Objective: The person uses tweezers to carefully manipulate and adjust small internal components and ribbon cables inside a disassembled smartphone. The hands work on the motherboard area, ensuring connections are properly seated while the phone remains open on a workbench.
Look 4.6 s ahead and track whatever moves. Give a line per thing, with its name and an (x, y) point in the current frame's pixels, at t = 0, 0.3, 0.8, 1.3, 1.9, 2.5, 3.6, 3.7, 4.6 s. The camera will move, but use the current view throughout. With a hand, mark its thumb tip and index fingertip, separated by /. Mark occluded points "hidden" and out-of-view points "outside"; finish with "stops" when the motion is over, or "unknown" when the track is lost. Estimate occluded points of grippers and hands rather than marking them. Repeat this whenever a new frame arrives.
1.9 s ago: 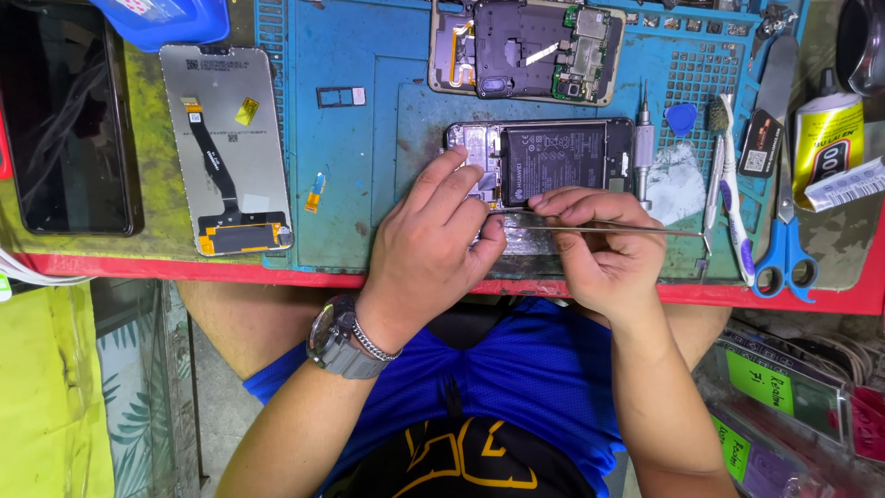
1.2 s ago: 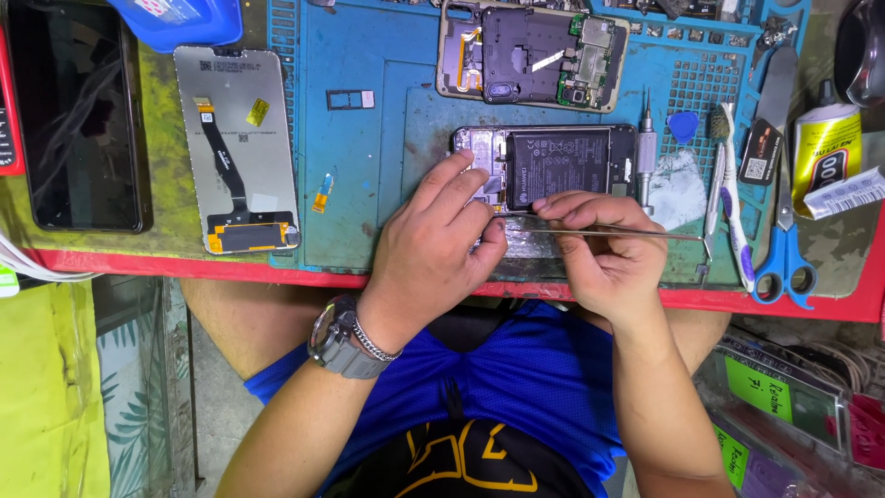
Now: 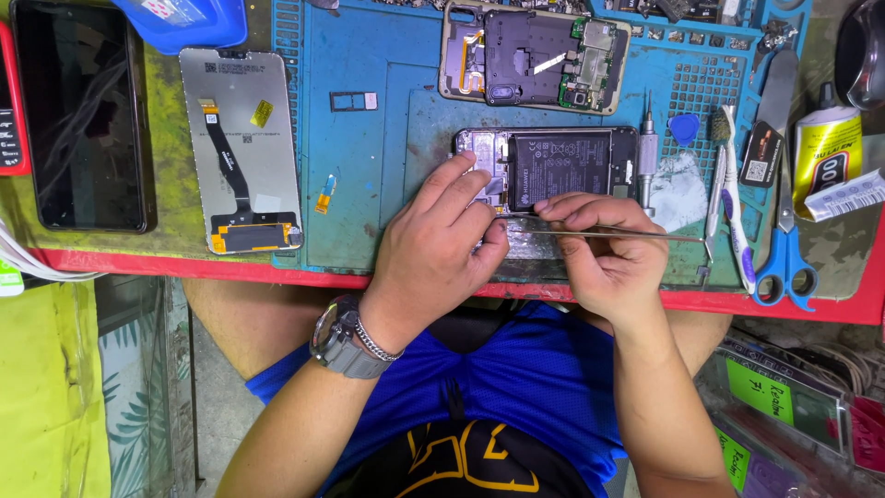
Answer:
metal tweezers: (603, 234) (602, 235) (601, 235) (601, 235) (619, 224) (621, 223) (598, 227) stops
right hand: (563, 228)/(571, 226) (565, 230)/(568, 227) (564, 228)/(567, 226) (563, 227)/(568, 227) (577, 222)/(596, 216) (576, 222)/(595, 216) (551, 223)/(559, 219) stops

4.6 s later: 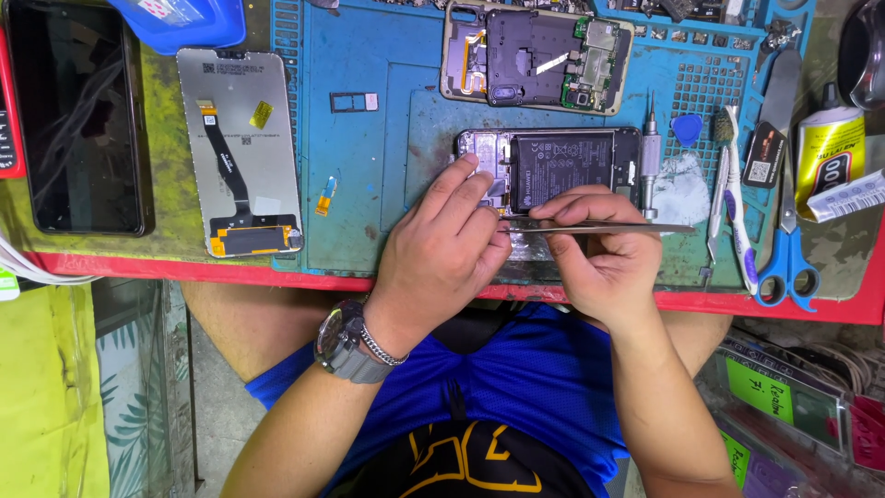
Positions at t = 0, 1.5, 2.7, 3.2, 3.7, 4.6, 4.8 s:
metal tweezers: (599, 228) (606, 180) (582, 154) (583, 153) (586, 155) (588, 167) (592, 172)
left hand: (499, 223)/(488, 227) (496, 219)/(490, 201) (488, 214)/(488, 185) stops
right hand: (554, 226)/(564, 219) (555, 202)/(577, 175) (535, 191)/(553, 162) (536, 193)/(554, 163) (538, 192)/(556, 166) (537, 199)/(556, 173) (541, 204)/(564, 176)

